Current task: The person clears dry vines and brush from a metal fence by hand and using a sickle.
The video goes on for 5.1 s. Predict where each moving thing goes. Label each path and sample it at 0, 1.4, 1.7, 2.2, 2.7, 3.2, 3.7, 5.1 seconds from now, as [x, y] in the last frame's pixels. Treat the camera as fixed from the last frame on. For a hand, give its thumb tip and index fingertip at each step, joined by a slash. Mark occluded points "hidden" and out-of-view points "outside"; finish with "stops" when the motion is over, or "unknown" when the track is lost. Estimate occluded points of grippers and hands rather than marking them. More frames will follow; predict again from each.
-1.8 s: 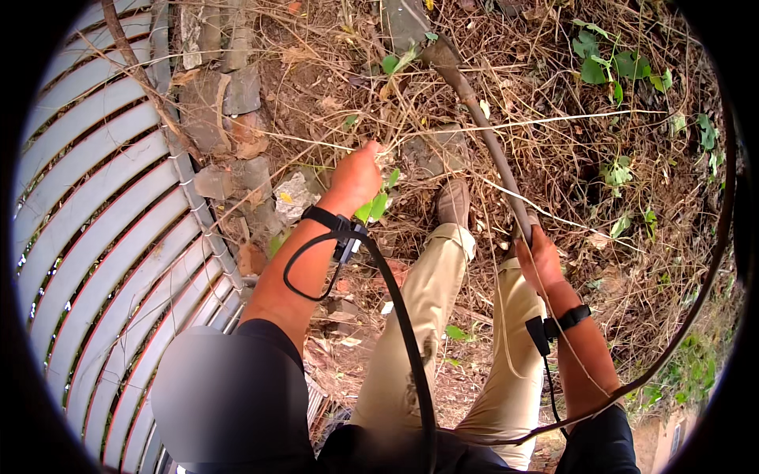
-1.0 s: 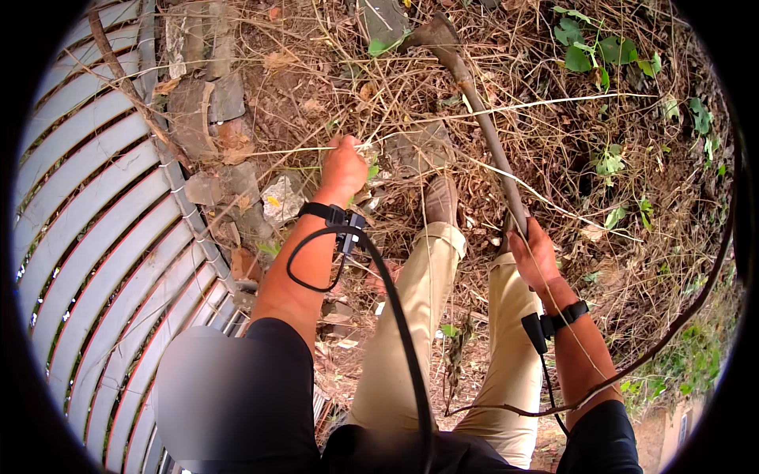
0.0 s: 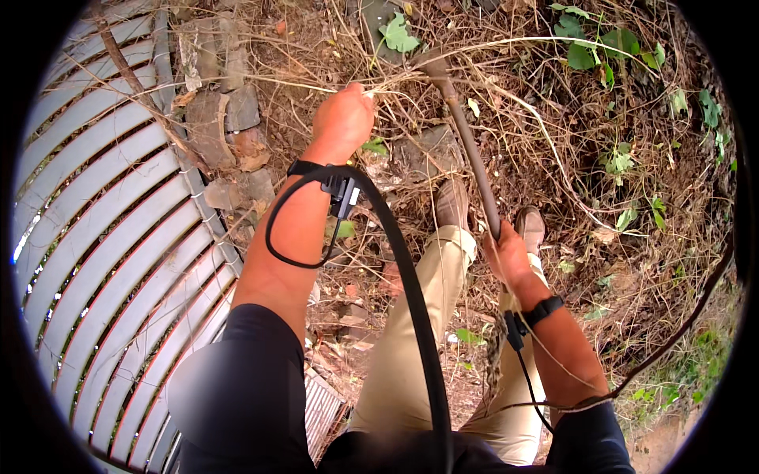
long-handled sickle: [464, 133] [513, 151] [432, 136] [511, 233] [607, 272] [606, 133] [643, 357] [394, 156]
bundle of dry vines: [374, 91] [388, 203] [376, 179] [415, 144] [457, 226] [500, 317] [425, 290] [349, 197]
left hand: [366, 96]/[355, 96] [374, 226]/[376, 223] [363, 204]/[366, 197] [386, 161]/[428, 127] [441, 228]/[439, 225] [480, 314]/[482, 313] [398, 293]/[401, 288] [325, 198]/[324, 188]
right hand: [487, 238]/[490, 231] [503, 264]/[504, 260] [468, 239]/[478, 237] [531, 395]/[542, 393] [573, 433]/[578, 430] [644, 250]/[650, 242] [607, 442]/[614, 437] [482, 247]/[491, 240]

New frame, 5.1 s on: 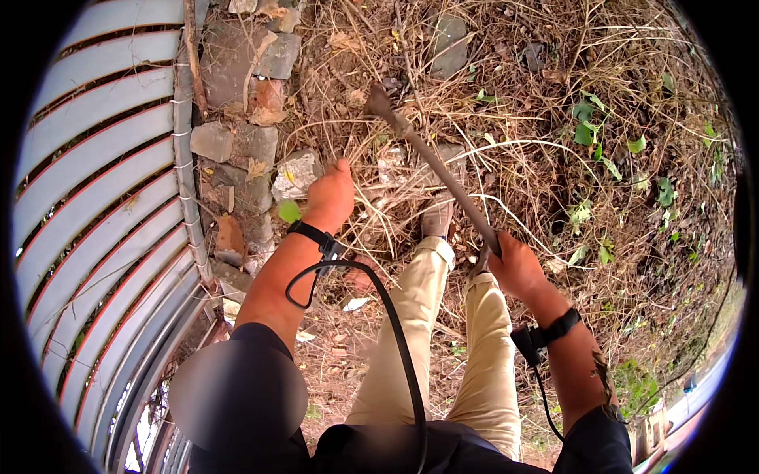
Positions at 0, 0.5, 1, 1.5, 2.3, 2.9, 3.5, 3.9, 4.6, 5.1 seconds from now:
long-handled sickle: [432, 160] [535, 235] [575, 253] [638, 241] [575, 196] [597, 161] [580, 255] [606, 206] [602, 183] [561, 208]
bundle of dry vines: [365, 184] [387, 192] [394, 274] [402, 242] [580, 103] [541, 87] [558, 132] [516, 138] [568, 145] [577, 121]
left hand: [341, 178]/[340, 168] [348, 194]/[351, 180] [363, 331]/[353, 313] [338, 247]/[340, 236] [582, 80]/[590, 86] [524, 66]/[533, 66] [553, 106]/[557, 112] [494, 114]/[506, 116] [560, 126]/[565, 131] [579, 102]/[577, 101]
right hand: [493, 254]/[498, 250] [541, 361]/[543, 356] [544, 370]/[545, 369] [591, 295]/[590, 298] [534, 294]/[533, 294] [560, 220]/[562, 222] [542, 314]/[538, 313] [560, 256]/[557, 257] [556, 233]/[552, 231] [530, 305]/[533, 298]

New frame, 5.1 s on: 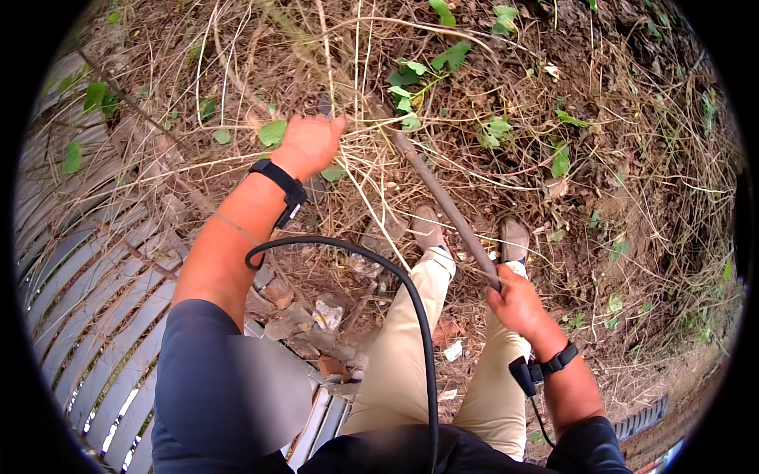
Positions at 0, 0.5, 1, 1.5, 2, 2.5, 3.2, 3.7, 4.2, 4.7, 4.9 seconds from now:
long-handled sickle: [436, 190] [456, 136] [517, 176] [444, 166] [523, 173] [541, 182] [467, 231] [528, 290] [504, 217] [405, 191] [532, 293]
bundle of dry vines: [352, 136] [365, 171] [365, 239] [373, 239] [389, 213] [382, 237] [396, 228] [427, 231] [368, 257] [332, 323] [342, 331]
left hand: [326, 138]/[333, 129] [334, 186]/[338, 176] [351, 271]/[352, 255] [367, 267]/[369, 252] [378, 236]/[382, 222] [371, 260]/[378, 250] [388, 251]/[393, 234] [417, 247]/[428, 219] [360, 289]/[363, 274] [341, 369]/[337, 356] [341, 385]/[336, 371]
right hand: [492, 293]/[496, 280] [496, 217]/[502, 212] [539, 300]/[544, 298] [504, 247]/[507, 237] [586, 289]/[592, 284] [572, 326]/[578, 323] [527, 331]/[537, 324] [558, 425]/[566, 421] [551, 362]/[555, 356] [480, 292]/[487, 282] [530, 334]/[534, 316]

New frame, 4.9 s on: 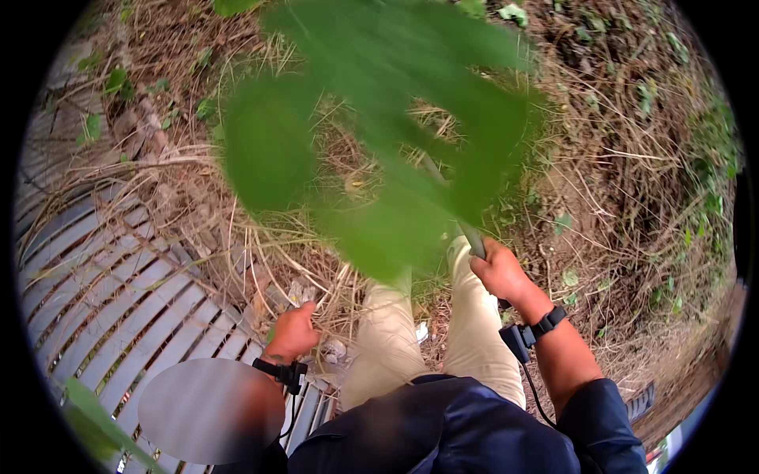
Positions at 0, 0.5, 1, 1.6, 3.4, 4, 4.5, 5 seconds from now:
long-handled sickle: [467, 228] [568, 230] [582, 266] [602, 400] [676, 296] [557, 354] [628, 335] [640, 338]
bundle of dry vines: [318, 278] [367, 257] [198, 322] [214, 414] hidden hidden hidden hidden
left hand: [316, 329]/[312, 316] [333, 355]/[322, 327] [178, 333]/[175, 318] [155, 424]/[161, 421] unknown
right hand: [471, 260]/[473, 247] [552, 316]/[550, 315] [571, 372]/[575, 357] [603, 451]/[610, 439] [631, 362]/[629, 354] [528, 406]/[527, 400] [576, 393]/[579, 387] [590, 386]/[591, 382]

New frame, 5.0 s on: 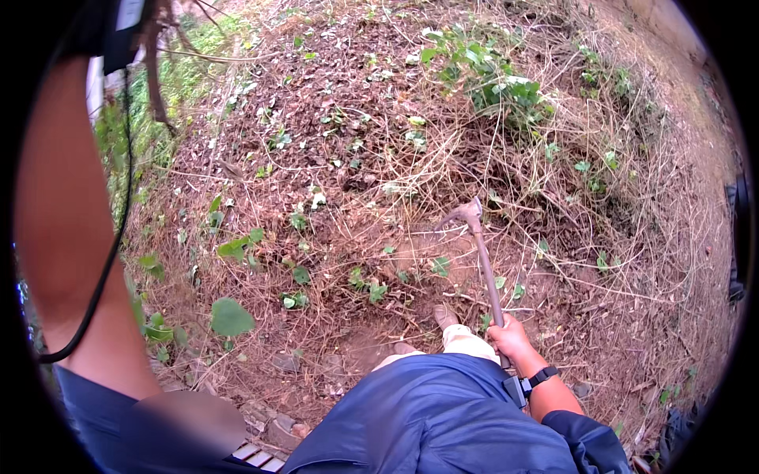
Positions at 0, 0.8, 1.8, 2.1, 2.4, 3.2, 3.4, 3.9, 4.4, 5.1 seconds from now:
long-handled sickle: [483, 258] [444, 225] [447, 272] [455, 237] [405, 220] [259, 366] [249, 377] [244, 388] [266, 402] [267, 389]
bundle of dry vines: [166, 36] [315, 338] [321, 388] [243, 106] hidden hidden hidden hidden hidden hidden
thin branch with green leaves: hidden hidden hidden hidden hidden hidden hidden [138, 305] [138, 305] [231, 285]
left hand: outside [320, 366]/[310, 359] [324, 414]/[319, 411] [198, 101]/[186, 100] [187, 179]/[184, 179] [306, 391]/[311, 390] [301, 397]/[308, 396] [247, 372]/[258, 362] [265, 392]/[268, 391] [287, 387]/[298, 389]
right hand: [489, 328]/[491, 324] [480, 286]/[485, 284] [473, 320]/[476, 319] [478, 287]/[481, 287] [444, 267]/[449, 266] [292, 349]/[296, 337] [274, 358]/[278, 346] [250, 353]/[250, 347] [205, 357]/[200, 353] [236, 288]/[239, 280]

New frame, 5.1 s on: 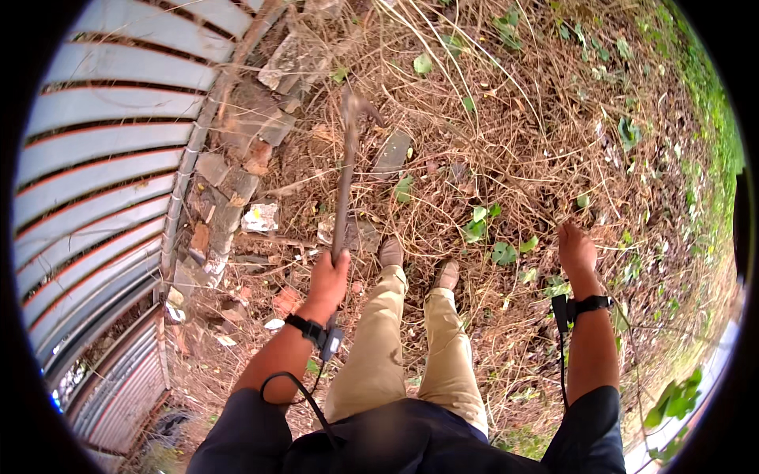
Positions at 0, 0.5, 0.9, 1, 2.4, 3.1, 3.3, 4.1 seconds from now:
long-handled sickle: [347, 166] [362, 111] [360, 129] [360, 108] [365, 124] [339, 192] [330, 208] [487, 247]
thin branch with green leaves: [569, 219] [556, 230] [561, 229] [562, 229] [553, 258] [511, 381] [594, 398] hidden
left hand: [346, 252]/[339, 263] [342, 189]/[336, 196] [331, 199]/[321, 204] [333, 191]/[325, 197] [341, 171]/[326, 174] [315, 269]/[310, 282] [309, 278]/[306, 293] [475, 308]/[471, 318]
right hand: [560, 227]/[565, 235] [556, 235]/[560, 244] [558, 232]/[562, 240] [560, 232]/[563, 239] [555, 267]/[558, 272] [521, 386]/[523, 392] [581, 414]/[579, 415] [459, 358]/[450, 354]

